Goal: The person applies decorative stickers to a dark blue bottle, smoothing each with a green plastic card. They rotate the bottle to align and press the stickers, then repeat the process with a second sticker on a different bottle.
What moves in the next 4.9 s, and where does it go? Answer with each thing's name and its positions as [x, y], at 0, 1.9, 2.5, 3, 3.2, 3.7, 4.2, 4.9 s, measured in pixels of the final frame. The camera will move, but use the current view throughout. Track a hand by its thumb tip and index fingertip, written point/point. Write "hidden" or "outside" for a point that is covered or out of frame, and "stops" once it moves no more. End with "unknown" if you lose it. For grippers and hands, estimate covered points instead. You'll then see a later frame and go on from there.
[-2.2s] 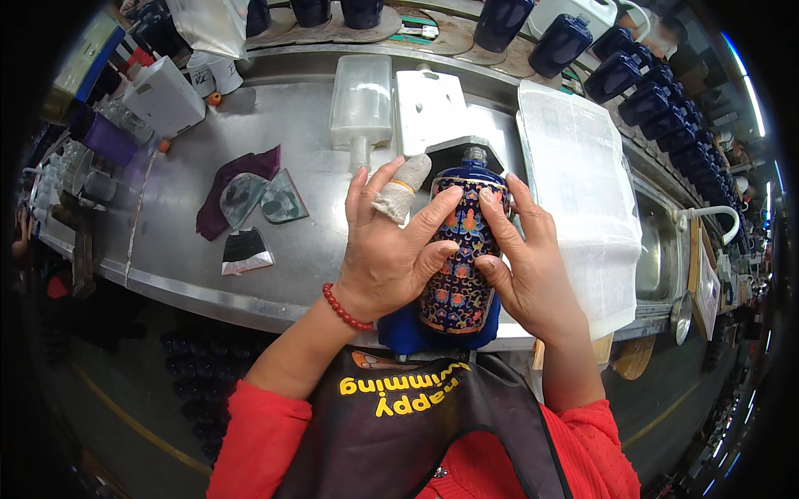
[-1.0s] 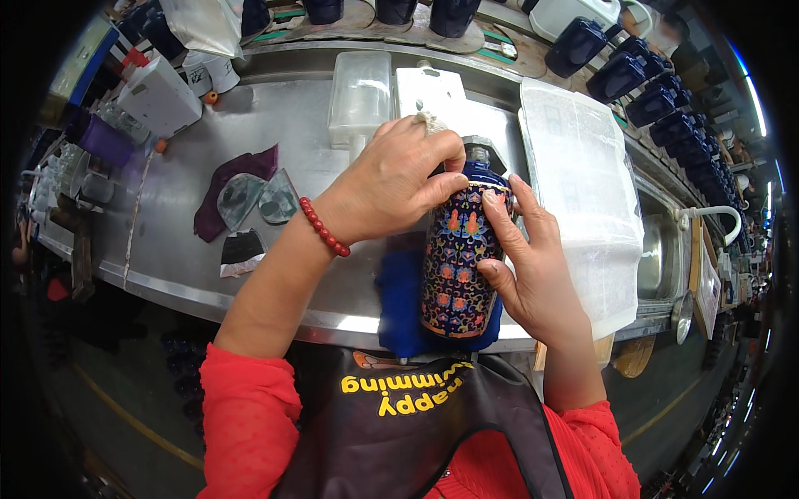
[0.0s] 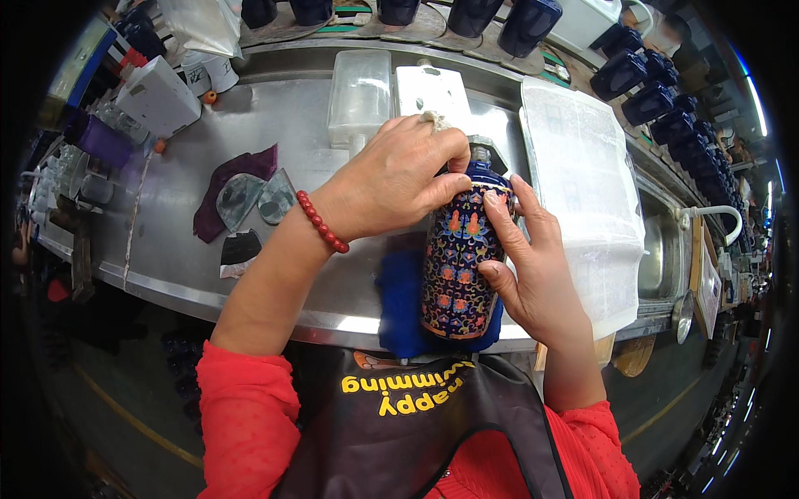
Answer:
left hand: [461, 184]/[453, 167] [449, 183]/[449, 164] [453, 191]/[449, 163] [448, 207]/[452, 163] [459, 234]/[456, 180] [468, 243]/[457, 177] [437, 308]/[423, 234] [468, 335]/[423, 233]

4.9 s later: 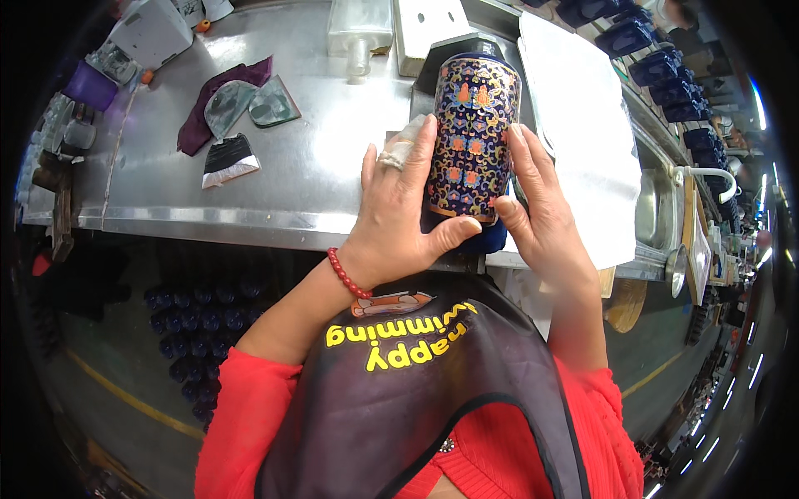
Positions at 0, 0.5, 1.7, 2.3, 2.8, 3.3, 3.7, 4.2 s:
left hand: [476, 228]/[427, 119] [466, 224]/[427, 117] [467, 214]/[425, 124] [458, 223]/[422, 132] [477, 253]/[447, 143] [483, 248]/[477, 161] [487, 242]/[468, 146] [488, 230]/[453, 118]

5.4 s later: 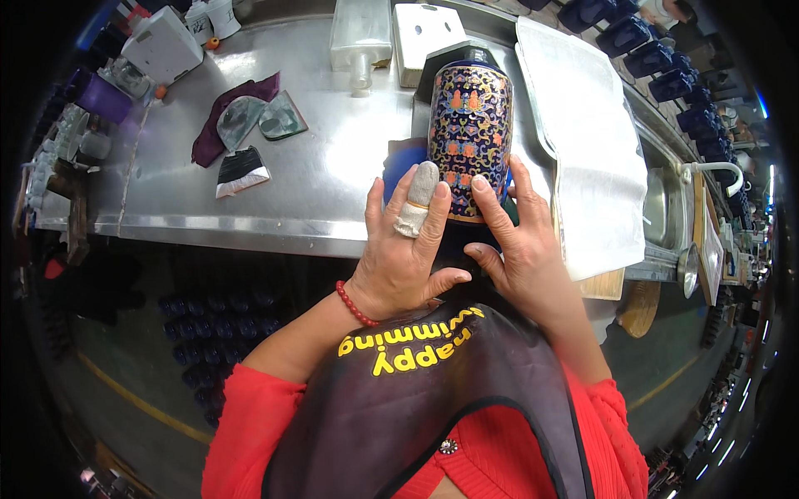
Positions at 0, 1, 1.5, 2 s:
left hand: [472, 281]/[444, 182] [455, 251]/[436, 178] [397, 221]/[369, 172] [393, 215]/[365, 170]
right hand: [473, 248]/[471, 181] [501, 221]/[537, 166] [497, 227]/[512, 191] [497, 227]/[506, 189]

